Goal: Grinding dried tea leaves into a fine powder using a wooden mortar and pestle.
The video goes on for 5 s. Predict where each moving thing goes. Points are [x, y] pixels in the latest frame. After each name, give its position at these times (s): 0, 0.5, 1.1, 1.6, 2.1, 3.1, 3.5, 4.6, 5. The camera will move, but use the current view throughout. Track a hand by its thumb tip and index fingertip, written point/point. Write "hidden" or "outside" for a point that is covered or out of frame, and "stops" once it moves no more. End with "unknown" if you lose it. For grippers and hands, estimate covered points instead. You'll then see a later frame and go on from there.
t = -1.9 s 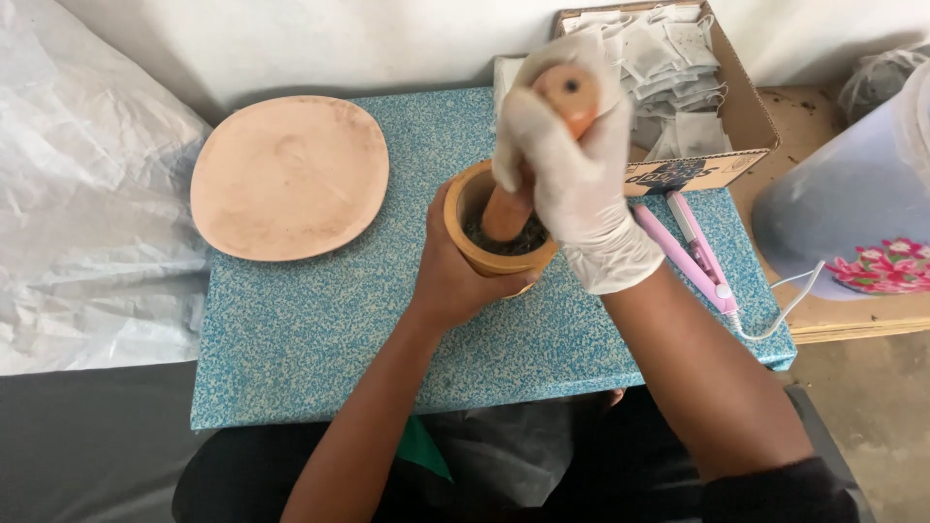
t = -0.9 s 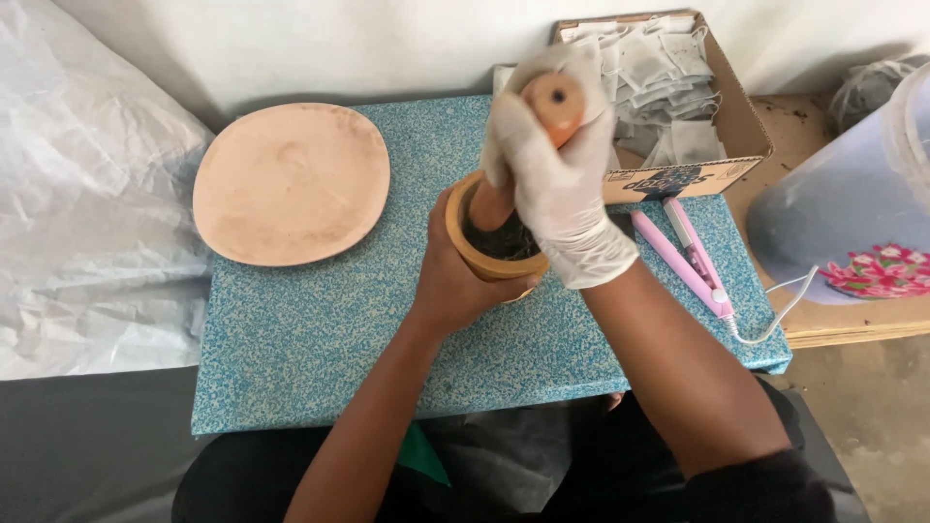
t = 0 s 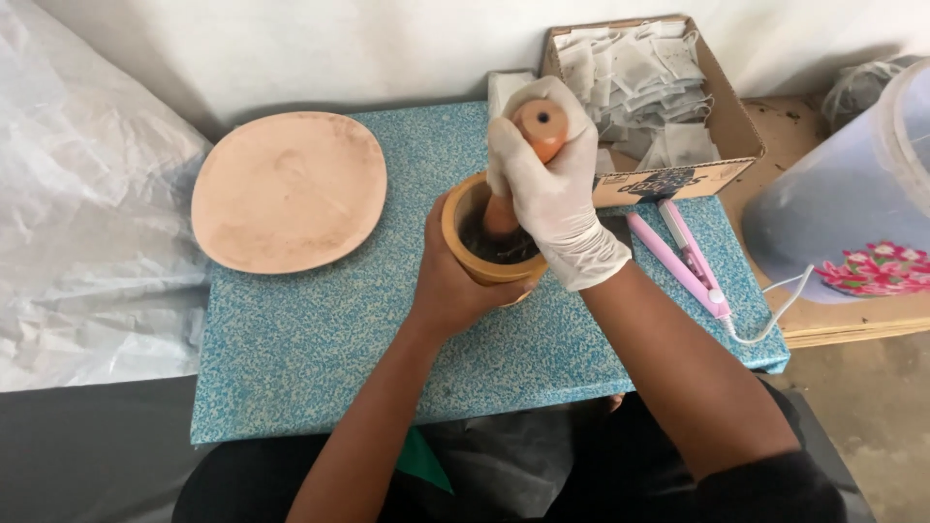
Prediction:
wooden pestle: [523, 169] [512, 176] [549, 163] [526, 175] [509, 176] [512, 176] [520, 173] [542, 203] [572, 193]
right hand: [492, 121]/[507, 132] [472, 139]/[492, 145] [537, 96]/[542, 110] [504, 117]/[513, 128] [471, 131]/[493, 141] [471, 134]/[494, 144] [475, 126]/[502, 131] [522, 169]/[530, 174] [564, 150]/[583, 156]

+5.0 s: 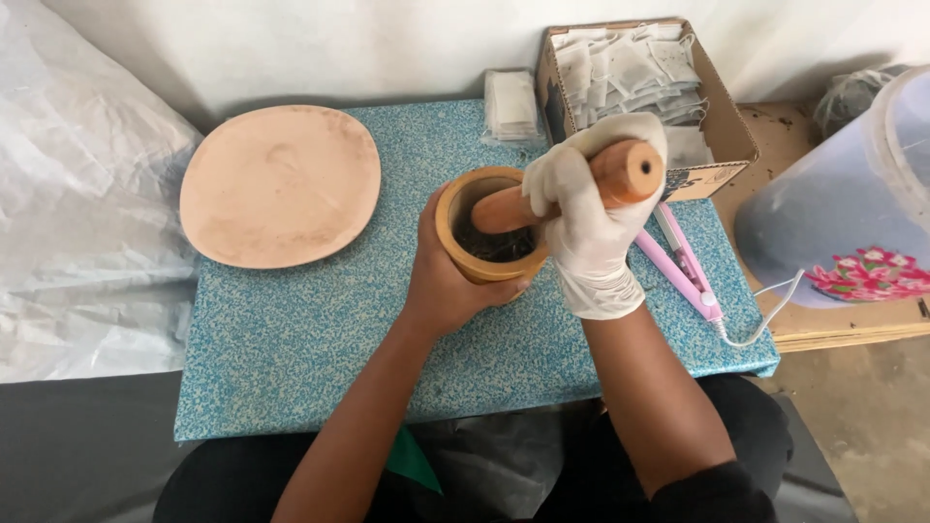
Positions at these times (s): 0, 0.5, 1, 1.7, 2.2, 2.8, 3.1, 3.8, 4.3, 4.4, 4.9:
wooden pestle: [567, 190] [554, 169] [552, 163] [536, 162] [556, 150] [551, 152] [526, 166] [518, 153] [538, 162] [518, 175] [522, 194]
right hand: [559, 146]/[578, 153] [521, 120]/[544, 123] [517, 114]/[541, 117] [504, 118]/[515, 120] [520, 102]/[546, 101] [534, 119]/[549, 107] [493, 128]/[510, 128] [487, 114]/[505, 112] [505, 121]/[520, 116] [481, 149]/[503, 149] [491, 176]/[495, 172]

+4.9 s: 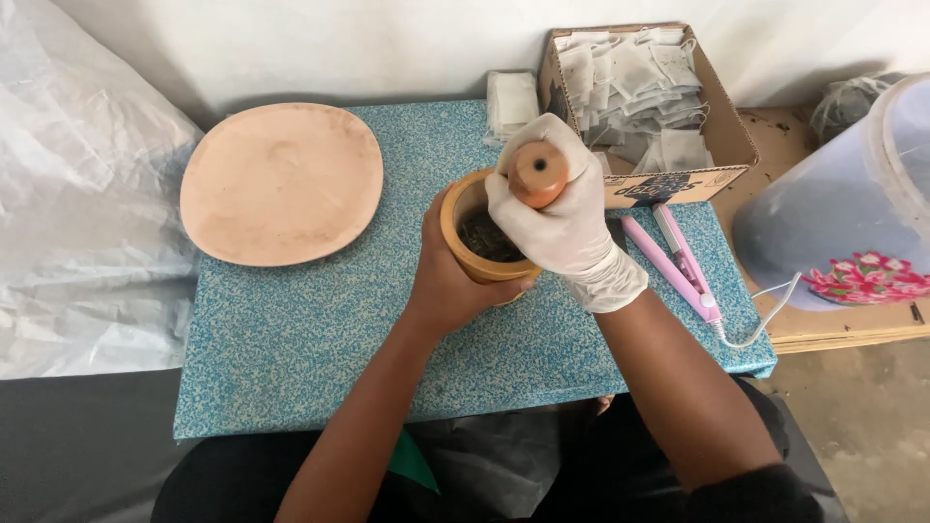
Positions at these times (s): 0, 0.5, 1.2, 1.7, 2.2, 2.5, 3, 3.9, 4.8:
wooden pestle: [530, 192] [508, 157] [521, 150] [549, 170] [530, 163] [527, 173] [545, 176] [532, 169] [550, 157]
right hand: [499, 174]/[504, 170] [473, 115]/[495, 127] [492, 104]/[510, 111] [512, 131]/[526, 137] [497, 128]/[521, 138] [493, 137]/[515, 147] [508, 139]/[523, 145] [502, 117]/[501, 144] [507, 122]/[509, 147]

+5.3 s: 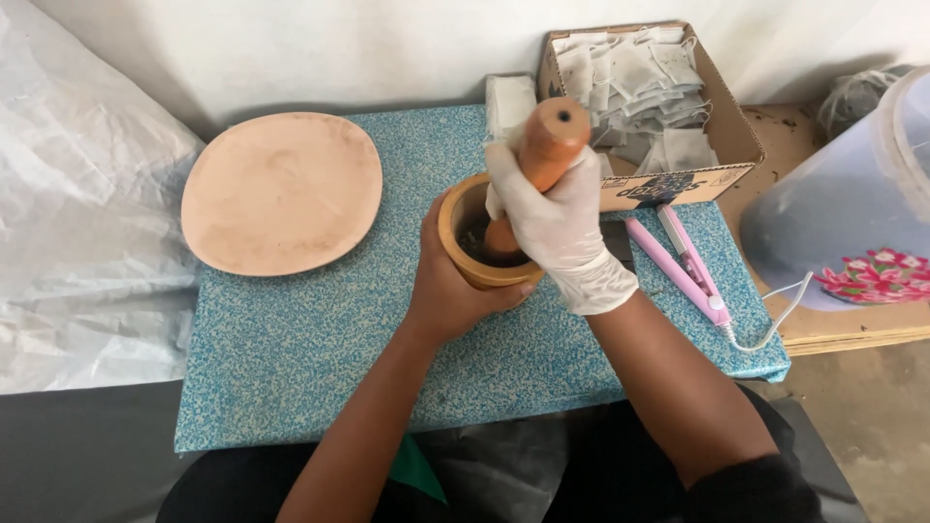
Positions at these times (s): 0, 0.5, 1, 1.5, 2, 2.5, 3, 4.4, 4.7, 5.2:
wooden pestle: [533, 174] [512, 186] [534, 194] [523, 186] [568, 170] [558, 169] [550, 172] [514, 184] [519, 184] [528, 176]
right hand: [488, 149]/[495, 184] [463, 167]/[474, 196] [497, 156]/[515, 162] [474, 153]/[494, 158] [555, 122]/[576, 116] [542, 128]/[557, 126] [525, 130]/[536, 135] [480, 143]/[492, 154] [477, 142]/[484, 152] [482, 133]/[495, 144]

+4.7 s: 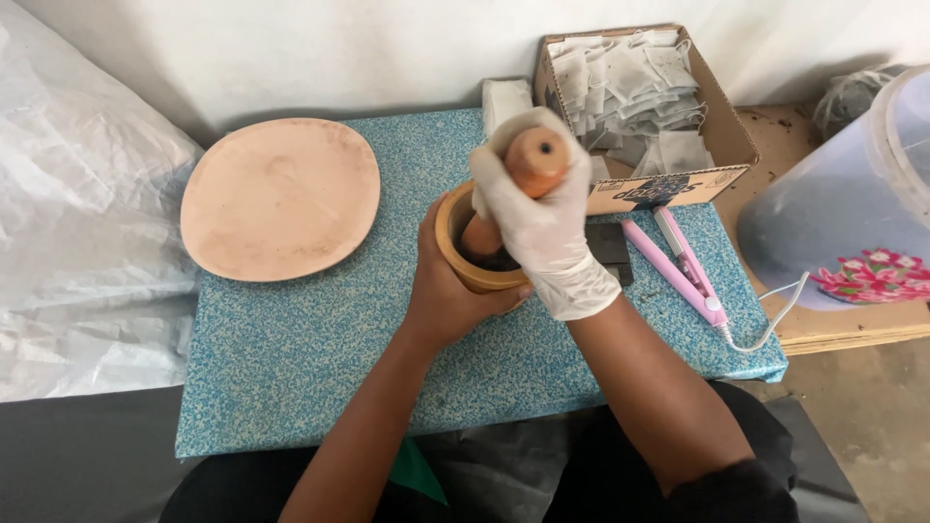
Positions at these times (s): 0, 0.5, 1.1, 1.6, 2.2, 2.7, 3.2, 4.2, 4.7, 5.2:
wooden pestle: [513, 192] [522, 183] [534, 182] [533, 183] [523, 186] [515, 190] [513, 194] [540, 178] [553, 180] [553, 180]
right hand: [471, 151]/[478, 160] [476, 141]/[489, 153] [501, 132]/[522, 147] [504, 133]/[525, 139] [487, 140]/[511, 153] [475, 151]/[503, 165] [466, 163]/[478, 169] [510, 135]/[528, 143] [527, 146]/[545, 144] [538, 128]/[555, 146]

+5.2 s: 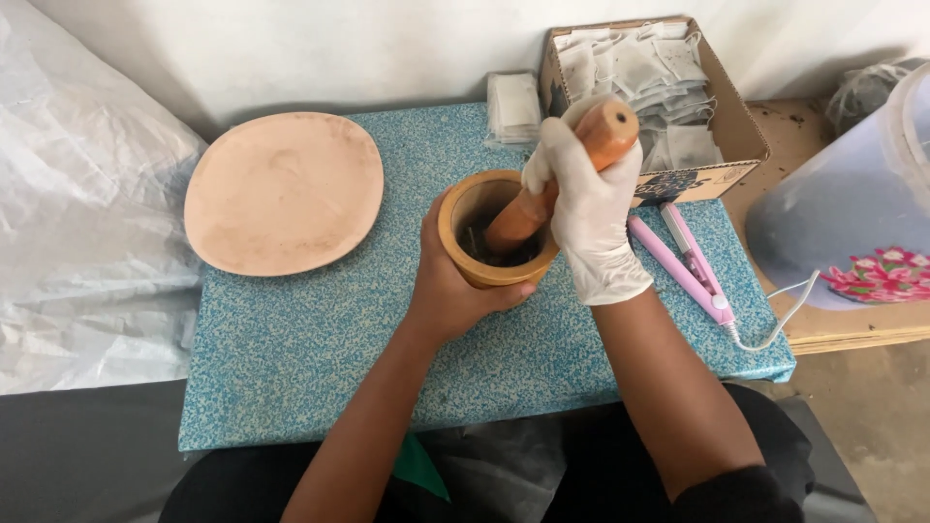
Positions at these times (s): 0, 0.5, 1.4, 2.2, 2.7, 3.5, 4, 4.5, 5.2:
wooden pestle: [559, 174] [524, 190] [530, 188] [560, 189] [524, 191] [534, 192] [546, 183] [562, 182] [528, 194]
right hand: [545, 121]/[561, 140] [487, 155]/[501, 164] [489, 143]/[505, 155] [499, 147]/[522, 152] [474, 164]/[494, 168] [494, 156]/[503, 169] [511, 154]/[525, 153] [526, 153]/[546, 154] [490, 172]/[495, 163]

